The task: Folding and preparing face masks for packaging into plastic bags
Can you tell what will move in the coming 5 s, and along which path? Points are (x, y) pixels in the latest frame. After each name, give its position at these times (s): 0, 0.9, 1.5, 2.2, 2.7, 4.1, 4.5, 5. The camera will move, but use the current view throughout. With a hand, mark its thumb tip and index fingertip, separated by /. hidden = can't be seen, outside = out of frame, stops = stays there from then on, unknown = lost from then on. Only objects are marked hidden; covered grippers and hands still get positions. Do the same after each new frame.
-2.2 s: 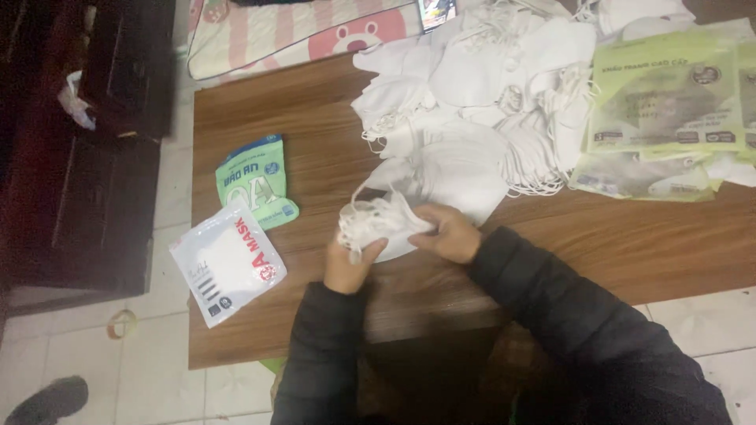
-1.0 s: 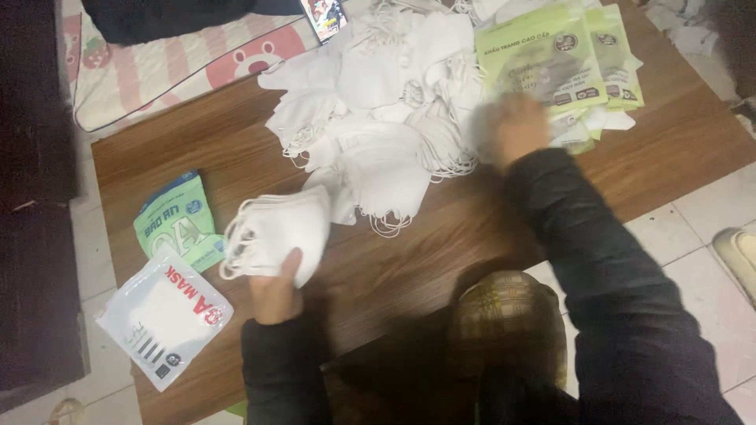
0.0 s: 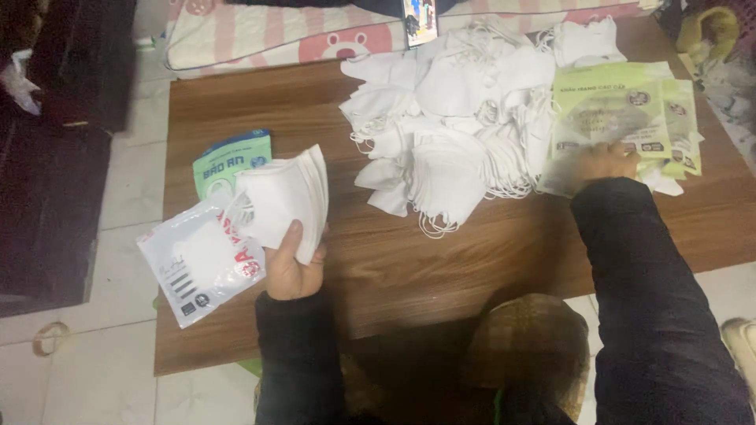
stack of folded white face masks: (283, 203) (295, 207) (264, 211) (403, 235) (445, 188) (406, 265) (351, 257) (357, 265)
light green plastic mask bag: (612, 114) (608, 121) (356, 244) (346, 249) (358, 245) (355, 242) stops
left hand: (298, 224)/(283, 199) (311, 226)/(299, 203) (282, 229)/(276, 213) (409, 259)/(378, 217) (401, 264)/(396, 243) (392, 245)/(390, 247) (395, 249)/(390, 241) (359, 246)/(358, 241)
right hand: (574, 159)/(590, 156) (596, 144)/(600, 142) (325, 211)/(329, 203) (402, 239)/(388, 221) (446, 192)/(447, 179) (390, 258)/(389, 246) (376, 253)/(371, 241) (354, 261)/(349, 245)

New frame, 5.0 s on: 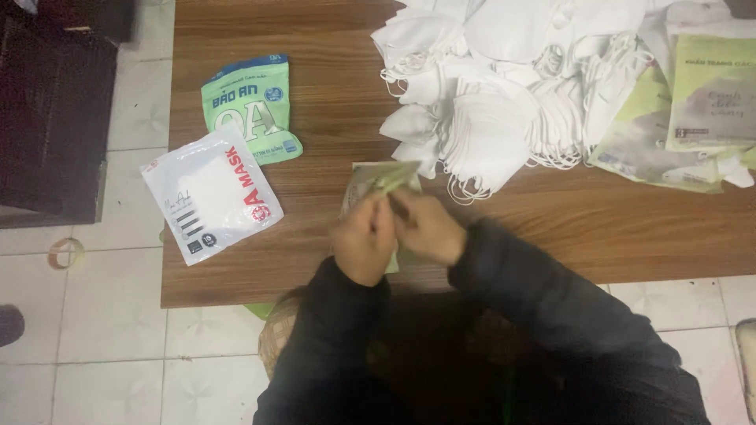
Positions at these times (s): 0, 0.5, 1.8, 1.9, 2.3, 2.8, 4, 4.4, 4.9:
stack of folded white face masks: (382, 223) (390, 236) (356, 84) stops
light green plastic mask bag: (378, 201) (387, 232) (354, 77) stops
bunch of folded white face masks: hidden hidden hidden hidden (482, 137) (432, 154) (421, 191) stops
left hand: (385, 200)/(384, 195) (371, 211)/(375, 203) (436, 173)/(436, 164) (437, 171)/(441, 162) (425, 183)/(427, 176) (417, 172)/(408, 147) (409, 180)/(412, 172) stops
right hand: (377, 216)/(373, 197) (417, 210)/(406, 189) (485, 137)/(497, 107) (485, 138)/(492, 114) (480, 139)/(482, 120) (449, 157)/(450, 149) (473, 141)/(480, 112) (469, 144)/(481, 117) (472, 144)/(483, 125)

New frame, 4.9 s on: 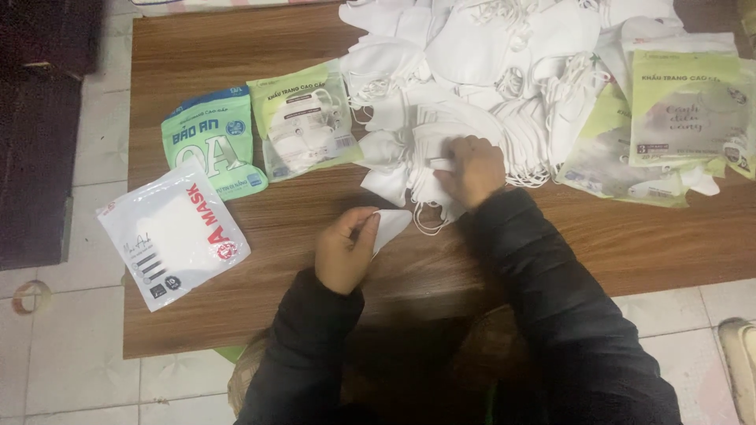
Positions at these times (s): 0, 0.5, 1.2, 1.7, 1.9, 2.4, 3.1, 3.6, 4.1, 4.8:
bunch of folded white face masks: (386, 228) (369, 215) (382, 238) (385, 237) (384, 236) (381, 234) (386, 231) (387, 232) (384, 229) (372, 230)
white face mask: (446, 163) (422, 185) (400, 235) hidden hidden hidden hidden hidden hidden hidden
white face mask: hidden hidden hidden hidden hidden hidden (446, 160) (446, 160) (440, 165) (423, 226)
left hand: (375, 217)/(377, 209) (354, 209)/(355, 202) (373, 214)/(379, 208) (370, 211)/(376, 205) (368, 210)/(373, 203) (356, 206)/(363, 200) (368, 210)/(370, 202) (369, 211)/(371, 203) (367, 211)/(370, 203) (354, 203)/(355, 195)
right hand: (438, 173)/(448, 154) (423, 169)/(423, 162) (395, 214)/(393, 206) (390, 212)/(389, 205) (384, 210)/(384, 203) (381, 213)/(372, 193) (448, 165)/(451, 142) (440, 161)/(448, 132) (440, 156)/(445, 146) (401, 224)/(395, 219)

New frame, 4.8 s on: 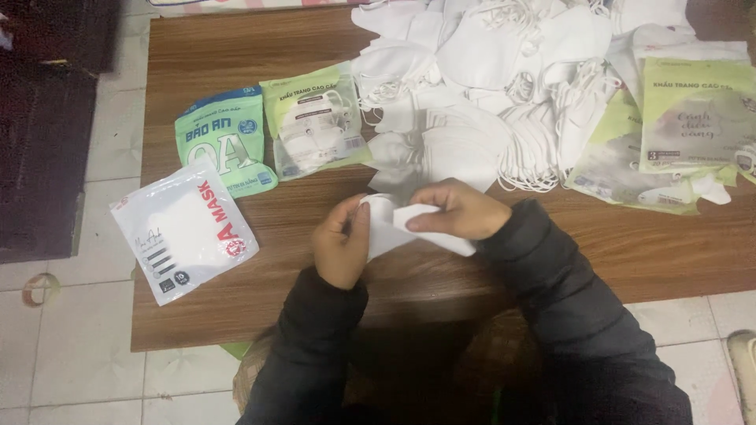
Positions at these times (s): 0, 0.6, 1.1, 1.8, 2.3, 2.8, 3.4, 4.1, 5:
bunch of folded white face masks: (380, 230) (385, 242) (390, 245) (387, 227) (389, 228) (379, 211) (387, 239) (395, 240) (396, 231)
white face mask: (431, 228) (416, 248) (416, 248) hidden hidden hidden hidden hidden hidden
white face mask: hidden hidden hidden (454, 162) (453, 165) (433, 191) (413, 238) (411, 239) hidden
left hand: (363, 204)/(364, 196) (378, 210)/(381, 203) (383, 215)/(388, 206) (376, 210)/(377, 202) (377, 210)/(378, 202) (362, 206)/(363, 196) (383, 214)/(385, 205) (388, 215)/(388, 204) (379, 212)/(379, 203)
right hand: (409, 225)/(403, 220) (399, 224)/(397, 222) (393, 223)/(397, 223) (449, 168)/(449, 146) (451, 173)/(455, 145) (439, 191)/(439, 180) (402, 222)/(398, 218) (398, 222)/(399, 221) (444, 177)/(445, 146)

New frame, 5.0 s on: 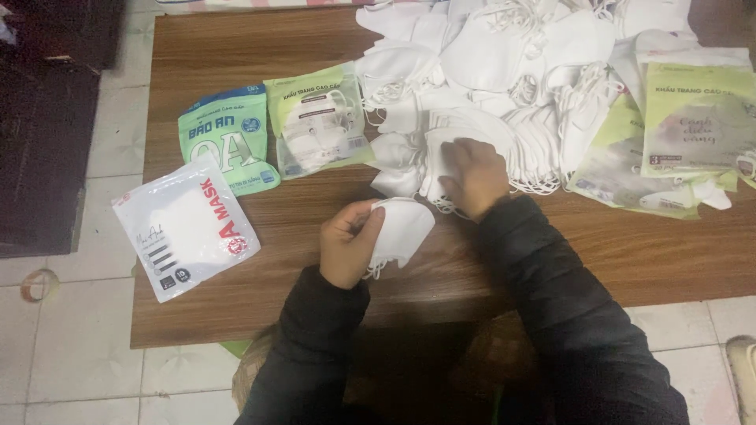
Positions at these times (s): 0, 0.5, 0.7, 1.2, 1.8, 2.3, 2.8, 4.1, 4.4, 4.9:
bunch of folded white face masks: (398, 231) (399, 231) (398, 231) (375, 207) (389, 239) (392, 240) (398, 244) (407, 255) (407, 249) (414, 255)
white face mask: (455, 159) (453, 162) (450, 162) (428, 190) (415, 239) (414, 240) hidden hidden hidden hidden
left hand: (382, 212)/(381, 203) (382, 212)/(382, 203) (381, 212)/(382, 203) (358, 201)/(358, 192) (374, 208)/(374, 200) (380, 210)/(381, 201) (372, 209)/(375, 203) (385, 216)/(391, 207) (384, 204)/(392, 201) (405, 231)/(381, 176)
right hand: (446, 179)/(448, 147) (448, 176)/(457, 147) (453, 167)/(454, 149) (434, 167)/(434, 160) (406, 212)/(402, 201) (405, 213)/(402, 200) (388, 217)/(382, 197) (408, 225)/(408, 216) (402, 214)/(401, 205) (405, 207)/(404, 195)

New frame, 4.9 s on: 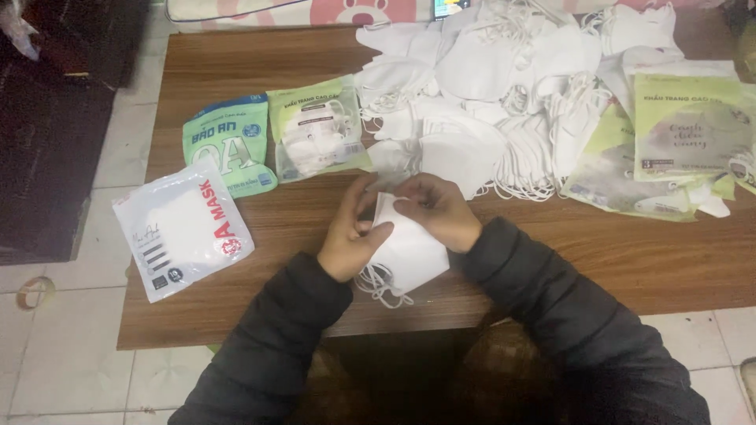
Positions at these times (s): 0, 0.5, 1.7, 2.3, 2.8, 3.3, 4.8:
bunch of folded white face masks: (404, 250) (392, 245) (365, 223) (393, 236) (394, 238) (394, 239) (384, 234)
white face mask: (461, 151) (461, 151) (422, 202) hidden hidden hidden hidden
white face mask: hidden hidden hidden (445, 154) (445, 154) (443, 161) (405, 243)
left hand: (394, 225)/(372, 172) (385, 231)/(395, 221) (381, 217)/(368, 204) (382, 213)/(383, 213) (383, 213)/(384, 214) (385, 215)/(385, 215) (381, 210)/(385, 210)
right hand: (395, 202)/(395, 191) (413, 179)/(409, 172) (419, 192)/(423, 181) (423, 170)/(425, 163) (443, 170)/(451, 132) (440, 170)/(453, 138) (400, 216)/(403, 213)

